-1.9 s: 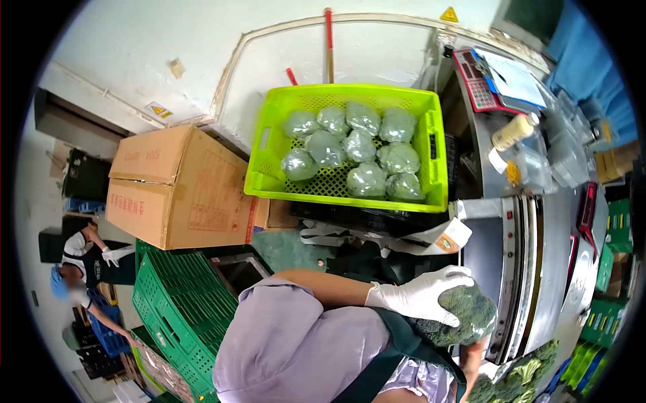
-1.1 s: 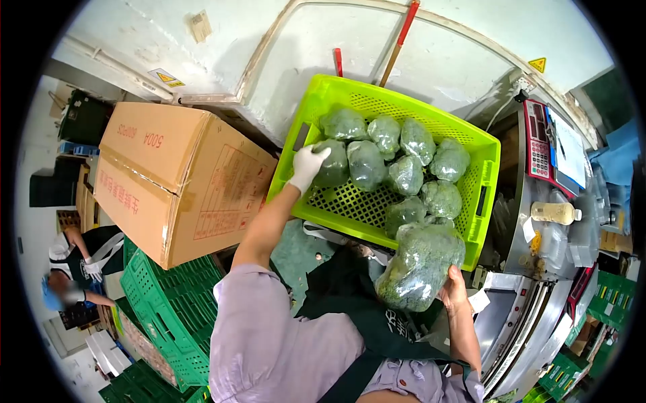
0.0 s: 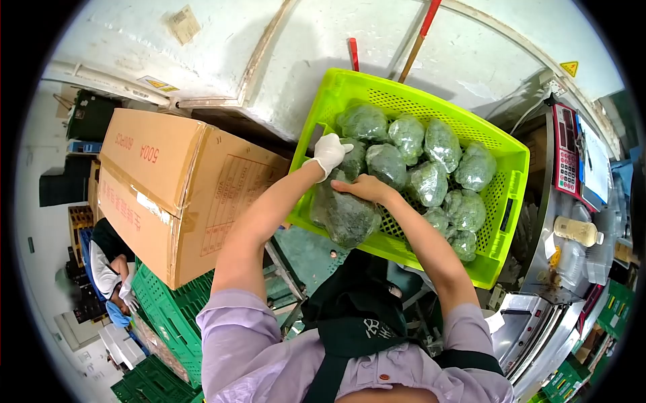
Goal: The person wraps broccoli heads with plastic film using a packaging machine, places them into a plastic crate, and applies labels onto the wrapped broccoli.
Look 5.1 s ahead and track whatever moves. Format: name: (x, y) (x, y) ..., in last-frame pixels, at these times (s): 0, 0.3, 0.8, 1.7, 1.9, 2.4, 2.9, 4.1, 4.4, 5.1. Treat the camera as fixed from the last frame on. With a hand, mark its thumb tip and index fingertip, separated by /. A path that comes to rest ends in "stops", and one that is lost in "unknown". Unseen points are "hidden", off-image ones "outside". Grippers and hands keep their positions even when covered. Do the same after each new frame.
large wrapped broccoli: (345, 211) (340, 206) (337, 201) (343, 197) (346, 199) (361, 202) (416, 224) hidden hidden hidden
small wrapped broccoli: (349, 158) (349, 159) (351, 157) (354, 155) (354, 155) (352, 155) (461, 197) hidden hidden hidden
broccoli head: hidden hidden hidden hidden hidden hidden outside outside outside (554, 376)
left hand: (352, 148)/(336, 146) (354, 149)/(336, 148) (354, 146)/(337, 144) (354, 145)/(342, 142) (355, 142)/(343, 139) (355, 144)/(339, 135) (460, 218)/(455, 205) (481, 390)/(485, 386) (486, 383)/(489, 382) (486, 380)/(491, 380)
right hand: (333, 191)/(352, 191) (349, 227)/(358, 181) (354, 224)/(351, 180) (341, 208)/(330, 191) (346, 215)/(335, 204) (355, 231)/(353, 209) (453, 364)/(459, 353) outside outside (547, 374)/(558, 379)

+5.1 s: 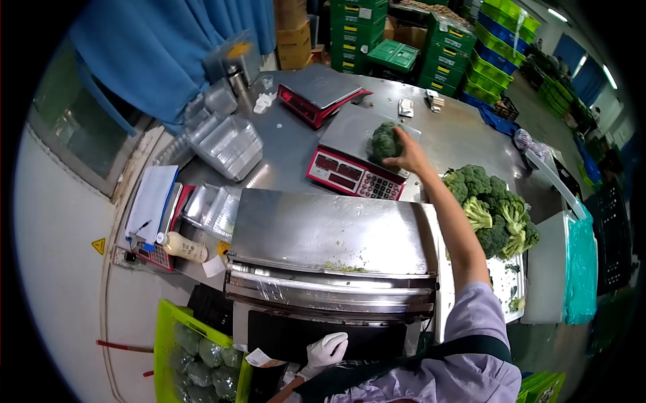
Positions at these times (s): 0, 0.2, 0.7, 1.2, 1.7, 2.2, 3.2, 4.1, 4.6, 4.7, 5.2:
broccoli head: (387, 144) (391, 147) (396, 154) (388, 149) (370, 219) (373, 228) (373, 228) (372, 225) (475, 255) (469, 259) (460, 260)
broccoli head: (513, 213) (513, 213) (513, 213) (513, 213) (513, 213) (516, 215) (490, 283) (475, 281) stops
large broccoli head: (492, 238) (492, 238) (492, 238) (492, 238) (492, 238) (492, 238) (492, 238) (498, 231) (501, 234) (500, 238) (508, 231)
left hand: (345, 341)/(344, 336) (346, 341)/(345, 337) (347, 342)/(347, 339) (344, 339)/(345, 335) (343, 339)/(346, 335) (345, 339)/(348, 335) (345, 339)/(347, 334) (385, 212)/(375, 193) (487, 248)/(485, 233) (482, 250)/(482, 236) (512, 259)/(501, 226)
right hand: (386, 161)/(394, 126) (399, 160)/(410, 125) (397, 166)/(408, 129) (389, 164)/(402, 139) (394, 261)/(391, 251) (505, 225)/(522, 222) (498, 286)/(505, 276) (487, 239)/(511, 225) (501, 241)/(512, 234) (504, 246)/(516, 237) (534, 246)/(529, 228)

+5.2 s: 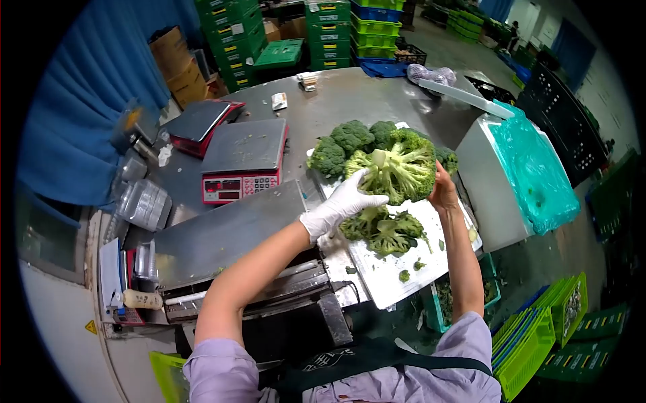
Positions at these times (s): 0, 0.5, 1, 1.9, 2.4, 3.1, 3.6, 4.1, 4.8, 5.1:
large broccoli head: (400, 168) (271, 158) (252, 147) (210, 243) (202, 257) (202, 257) (207, 250) (261, 361) (267, 363) (263, 366)
clear plastic film: hidden hidden hidden (212, 301) (222, 292) (163, 268) (213, 257) (256, 338) (272, 346) (273, 347)
left hand: (388, 198)/(370, 168) (252, 177)/(238, 161) (149, 250)/(150, 240) (181, 309)/(180, 298) (198, 304)/(200, 299) (150, 281)/(136, 249) (206, 284)/(192, 247) (231, 338)/(259, 347) (225, 357)/(227, 362) (237, 357)/(235, 367)
right hand: (430, 170)/(424, 154) (274, 165)/(282, 148) (263, 137)/(286, 122) (228, 253)/(216, 230) (264, 292)/(255, 284) (195, 267)/(180, 206) (224, 267)/(221, 225) (266, 334)/(275, 359) (345, 316)/(358, 329) (335, 324)/(344, 336)

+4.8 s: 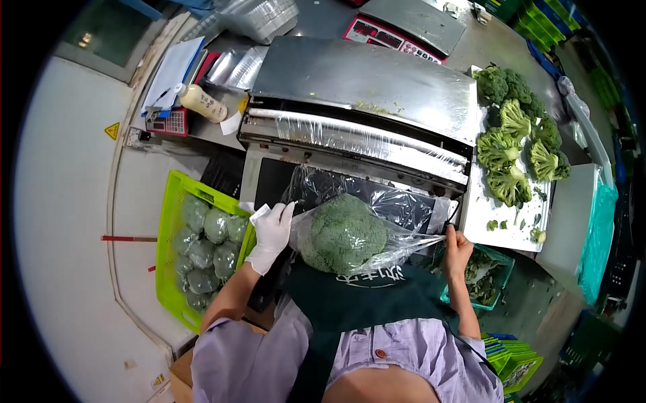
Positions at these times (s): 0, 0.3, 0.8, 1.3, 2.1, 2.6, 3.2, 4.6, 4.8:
large broccoli head: (343, 235) (338, 235) (350, 245) (360, 246) (337, 293) (331, 298) (338, 297) (277, 296) (243, 291)
clear plastic film: (363, 217) (364, 218) (363, 223) (368, 218) (368, 265) (351, 267) (352, 263) hidden hidden
left hand: (291, 205)/(287, 212) (304, 212)/(295, 222) (289, 219)/(287, 228) (346, 245)/(348, 239) (367, 274)/(351, 265) (326, 270)/(337, 270) (342, 273)/(353, 277) (238, 309)/(243, 291) (218, 298)/(220, 282)
right hand: (451, 226)/(453, 247) (447, 229)/(443, 245) (414, 237)/(430, 241) (394, 248)/(399, 245) (421, 266)/(442, 266) (399, 254)/(412, 256) (338, 275)/(329, 268) (267, 268)/(263, 284) (234, 288)/(227, 273)

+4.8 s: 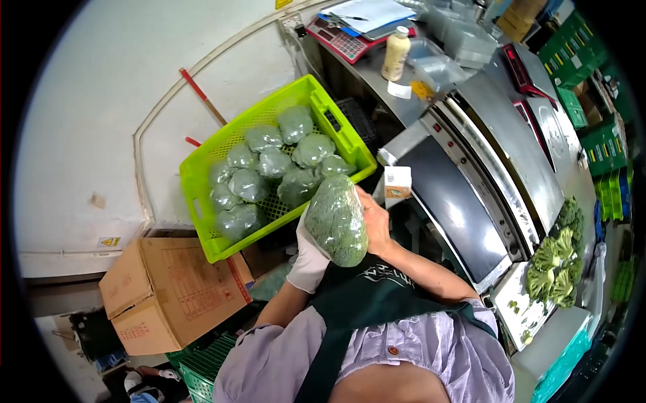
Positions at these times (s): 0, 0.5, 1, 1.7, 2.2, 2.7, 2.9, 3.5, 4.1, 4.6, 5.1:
large broccoli head: (336, 221) (315, 186) (319, 181) (459, 145) (530, 145) (528, 156) (528, 156) (528, 156) (529, 155) (462, 234) (453, 235)
clear plastic film: hidden hidden hidden hidden hidden (514, 183) (517, 186) (599, 183) (540, 165) (502, 222) (486, 224)
left hand: (313, 208)/(330, 195) (294, 190)/(315, 181) (309, 179)/(320, 165) (440, 141)/(449, 110) (517, 133)/(521, 123) (484, 152)/(489, 149) (490, 153)/(497, 155) (582, 126)/(584, 128) (528, 169)/(540, 142) (485, 217)/(473, 225) (440, 211)/(431, 227)
right hand: (364, 209)/(352, 193) (348, 153)/(329, 163) (385, 161)/(378, 160) (484, 161)/(491, 145) (543, 159)/(555, 151) (529, 227)/(529, 221) (529, 228)/(530, 221) (608, 223)/(607, 213) (535, 190)/(555, 169) (505, 230)/(480, 238) (486, 265)/(481, 275)

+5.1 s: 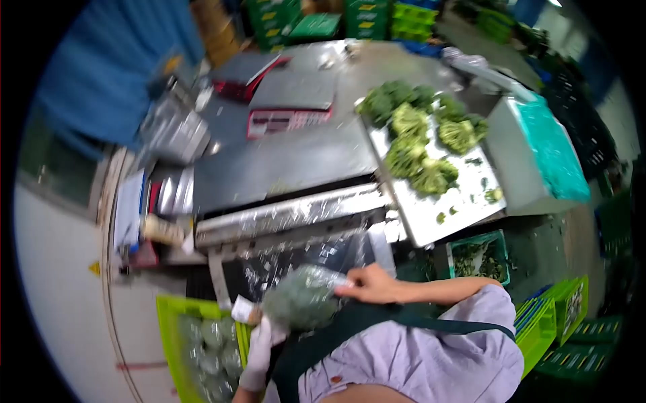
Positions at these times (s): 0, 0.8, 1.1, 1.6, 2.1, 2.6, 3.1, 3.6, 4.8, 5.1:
large broccoli head: (303, 298) (328, 292) (334, 327) (312, 358) (289, 362) (278, 364) (245, 375) (231, 392) (235, 389) (235, 388)
clear plastic film: (303, 267) (313, 267) (311, 303) (244, 328) (241, 349) hidden hidden hidden hidden hidden
left hand: (262, 317)/(281, 319) (287, 278)/(289, 279) (303, 307)/(316, 283) (280, 355)/(285, 318) (238, 357)/(237, 335) (270, 391)/(252, 369) (241, 397)/(231, 385) outside/(229, 399) (213, 387)/(226, 394) (209, 390)/(222, 395)
right hand: (337, 294)/(355, 290) (337, 263)/(342, 264) (316, 297)/(330, 287) outside/(254, 390) outside/(265, 393) (238, 340)/(234, 330) (224, 384)/(221, 363) (245, 374)/(231, 373) (242, 400)/(219, 391) (239, 396)/(219, 387)

